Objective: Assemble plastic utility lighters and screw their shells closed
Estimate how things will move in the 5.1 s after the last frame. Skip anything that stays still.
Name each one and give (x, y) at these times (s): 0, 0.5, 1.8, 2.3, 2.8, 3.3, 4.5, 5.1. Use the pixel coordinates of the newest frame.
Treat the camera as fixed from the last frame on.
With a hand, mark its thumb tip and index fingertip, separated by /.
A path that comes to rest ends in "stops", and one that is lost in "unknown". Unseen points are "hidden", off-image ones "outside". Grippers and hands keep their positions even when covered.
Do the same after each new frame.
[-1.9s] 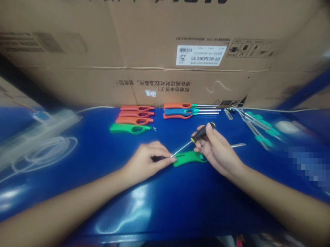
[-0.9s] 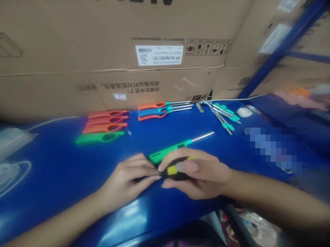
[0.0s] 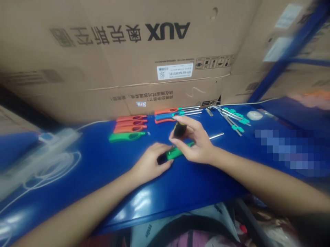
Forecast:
black and yellow screwdriver: (178, 132) (180, 136) (178, 139) (175, 137) (174, 135) (176, 134) (179, 134) (177, 137)
right hand: (173, 144)/(175, 118) (176, 148)/(178, 125) (174, 152)/(177, 128) (172, 150)/(170, 123) (175, 145)/(169, 123) (176, 142)/(169, 121) (182, 133)/(173, 124) (182, 137)/(169, 122)

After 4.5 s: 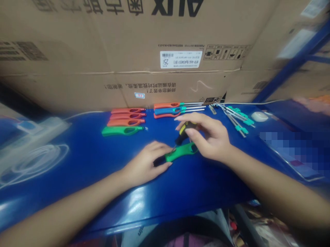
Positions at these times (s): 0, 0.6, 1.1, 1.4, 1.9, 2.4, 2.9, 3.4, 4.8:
black and yellow screwdriver: (184, 132) (183, 137) (180, 136) (179, 133) (173, 139) (177, 139) (174, 136) stops
right hand: (187, 131)/(178, 120) (188, 137)/(174, 117) (188, 137)/(170, 120) (189, 134)/(172, 116) (178, 144)/(163, 130) (176, 142)/(168, 130) (181, 140)/(164, 123) (181, 140)/(166, 124) (181, 138)/(165, 120)

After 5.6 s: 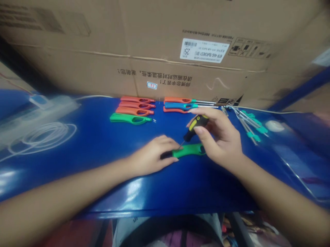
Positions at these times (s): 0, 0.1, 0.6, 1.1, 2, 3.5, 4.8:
black and yellow screwdriver: (194, 128) (197, 130) (194, 132) (192, 132) (196, 139) (193, 133) (191, 134)
right hand: (196, 129)/(191, 112) (192, 132)/(192, 117) (201, 133)/(190, 111) (200, 134)/(186, 117) (190, 146)/(185, 131) (201, 136)/(185, 114) (193, 136)/(183, 122)

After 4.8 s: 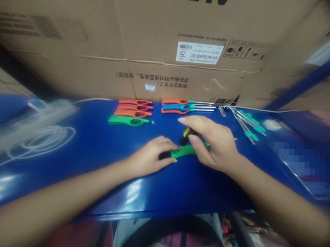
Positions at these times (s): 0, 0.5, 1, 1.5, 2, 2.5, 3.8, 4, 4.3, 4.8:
black and yellow screwdriver: (186, 135) (188, 135) (188, 135) (187, 131) (192, 133) (192, 138) (197, 131) (197, 130) (198, 125) (195, 131)
green lighter with metal tube: (188, 150) (187, 149) (186, 151) (188, 149) (187, 149) (185, 153) (178, 129) (178, 126) (181, 119) (179, 118)
green lighter shell back half: (129, 122) (129, 122) (129, 122) (129, 122) (129, 122) (129, 122) (140, 122) (138, 122) (138, 122) (140, 121)
green lighter shell front half: (129, 120) (129, 120) (129, 120) (129, 120) (129, 120) (129, 120) (140, 120) (138, 120) (138, 120) (140, 120)
left hand: (177, 161)/(182, 151) (177, 161)/(181, 150) (177, 161)/(182, 151) (178, 162)/(183, 150) (178, 162)/(182, 150) (179, 162)/(181, 155) (143, 125)/(141, 124) (139, 124)/(135, 123) (138, 126)/(136, 125) (136, 125)/(136, 125)
right hand: (189, 137)/(178, 124) (188, 139)/(178, 121) (182, 141)/(179, 128) (192, 132)/(182, 118) (186, 134)/(180, 119) (181, 143)/(179, 133) (186, 134)/(186, 129) (186, 130)/(187, 129) (189, 124)/(187, 121) (186, 129)/(180, 125)

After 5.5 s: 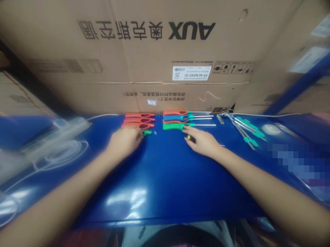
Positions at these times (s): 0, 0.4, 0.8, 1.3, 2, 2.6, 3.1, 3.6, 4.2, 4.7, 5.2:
black and yellow screwdriver: (193, 139) (199, 133) (217, 126) (243, 120) (235, 133) stops
green lighter shell back half: (145, 133) (146, 135) (175, 161) (176, 159) (180, 156) (181, 154) (180, 150) (181, 148) (182, 148) (173, 143) (173, 143)
green lighter shell front half: (145, 132) (145, 133) (176, 159) (182, 156) (183, 152) (185, 145) (188, 166) (187, 163) (188, 158) (189, 158) (180, 155)
metal nozzle tube with teal collar and wires: hidden hidden hidden hidden (246, 122) (246, 122) (246, 122) (246, 122) (246, 122) (244, 121) (238, 115)
left hand: (141, 136)/(140, 137) (141, 140)/(140, 142) (178, 168)/(177, 166) (161, 162)/(170, 148) (171, 163)/(172, 155) (172, 161)/(173, 148) (171, 156)/(172, 149) (172, 170)/(178, 158) (165, 159)/(173, 155) (172, 168)/(177, 159) (163, 164)/(168, 159)
right hand: (187, 139)/(181, 132) (193, 133)/(189, 128) (209, 129)/(209, 128) (235, 120)/(233, 123) (194, 166)/(191, 156) (193, 148)/(195, 149) (195, 160)/(200, 163) (195, 163)/(189, 153) (194, 150)/(190, 145) (241, 125)/(242, 122) (237, 120)/(239, 119)

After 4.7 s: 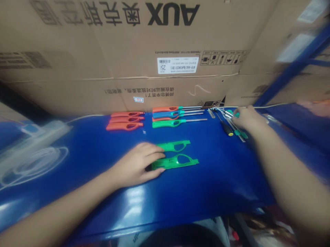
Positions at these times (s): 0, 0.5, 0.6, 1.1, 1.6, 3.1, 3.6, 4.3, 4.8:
green lighter shell front half: (173, 162) (164, 158) (161, 156) (162, 155) (158, 155) (164, 154) stops
metal nozzle tube with teal collar and wires: (235, 114) (228, 108) (221, 107) (177, 148) (171, 161) (171, 160) (169, 162) (169, 166) (175, 156)
left hand: (162, 170)/(167, 159) (152, 166)/(158, 160) (150, 165)/(155, 160) (154, 158)/(155, 151) (163, 165)/(167, 158) (164, 165)/(165, 161) (165, 167)/(165, 164) (167, 172)/(169, 166) (165, 171)/(169, 157)
right hand: (232, 119)/(233, 116) (228, 114)/(229, 113) (221, 113)/(223, 112) (182, 150)/(181, 150) (178, 164)/(174, 163) (179, 162)/(174, 159) (178, 164)/(174, 161) (175, 168)/(176, 167) (177, 157)/(193, 159)

